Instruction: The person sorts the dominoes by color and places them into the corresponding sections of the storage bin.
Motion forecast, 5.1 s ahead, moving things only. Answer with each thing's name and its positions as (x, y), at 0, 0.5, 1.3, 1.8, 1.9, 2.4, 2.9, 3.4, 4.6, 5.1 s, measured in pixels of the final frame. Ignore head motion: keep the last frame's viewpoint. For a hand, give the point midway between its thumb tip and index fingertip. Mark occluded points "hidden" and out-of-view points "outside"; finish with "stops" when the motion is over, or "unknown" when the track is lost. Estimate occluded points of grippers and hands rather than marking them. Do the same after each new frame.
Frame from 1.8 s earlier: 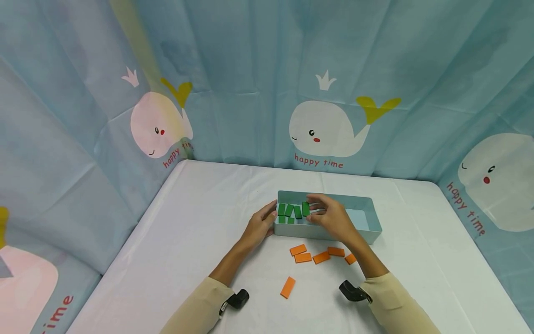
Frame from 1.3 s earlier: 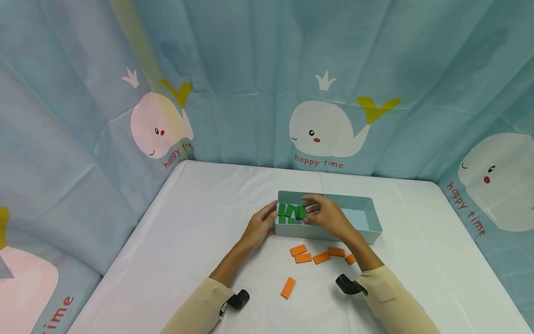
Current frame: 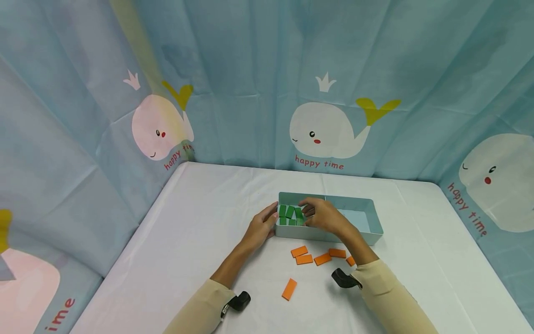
right hand: (296, 215) (299, 214) (309, 216) (317, 225) (318, 228) (327, 238) (337, 243) (347, 248) (346, 255) (347, 254)

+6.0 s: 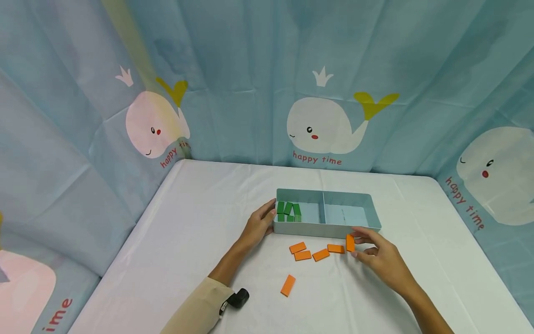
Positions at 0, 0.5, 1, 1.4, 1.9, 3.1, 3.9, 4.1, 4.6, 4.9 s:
orange domino: (350, 243) (352, 235) (352, 226) (350, 218) (347, 212) (333, 209) (328, 212) stops
right hand: (348, 243) (350, 235) (352, 225) (349, 218) (345, 212) (331, 207) (325, 206) (328, 206) (332, 212) (338, 215)

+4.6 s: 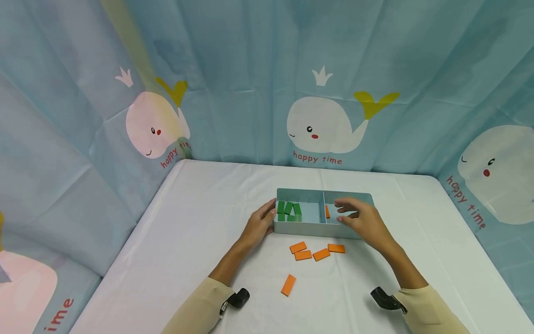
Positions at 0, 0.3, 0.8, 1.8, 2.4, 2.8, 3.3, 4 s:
right hand: (332, 211) (338, 215) (338, 233) (337, 250) stops

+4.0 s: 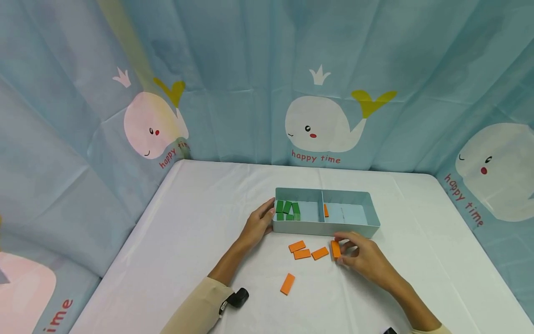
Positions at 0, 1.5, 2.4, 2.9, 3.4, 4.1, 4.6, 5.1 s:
orange domino: (335, 250) (345, 219) (339, 209) (337, 208) (335, 209) stops
right hand: (332, 250) (344, 219) (337, 207) (335, 205) (331, 206) (333, 206) (334, 208) (338, 215)

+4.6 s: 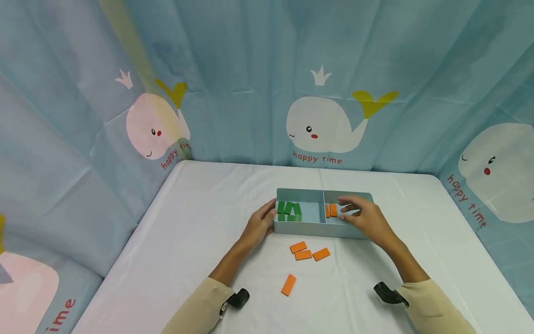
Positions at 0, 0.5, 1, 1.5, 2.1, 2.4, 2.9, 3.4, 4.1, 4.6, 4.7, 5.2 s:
orange domino: (321, 254) (321, 254) (321, 254) (321, 254) (321, 254) (321, 256) (319, 266) (318, 265) (318, 265) (322, 260) (324, 258) (336, 242)
right hand: (336, 209) (339, 216) (339, 228) (331, 241) (322, 251) (321, 252) (321, 261) (315, 266) (314, 267) (318, 260) (319, 257) (332, 242)

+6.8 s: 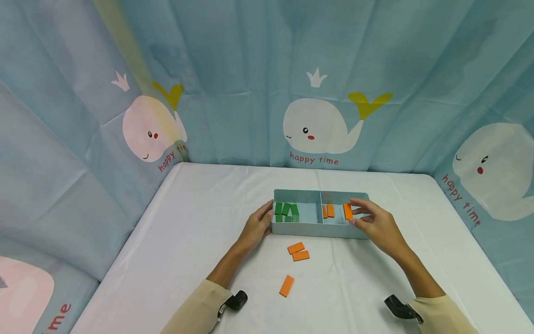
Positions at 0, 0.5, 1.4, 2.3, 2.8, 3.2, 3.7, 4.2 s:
right hand: (346, 212) (342, 207) (339, 206) (337, 207) (340, 205) (339, 210) (331, 221) (319, 233)

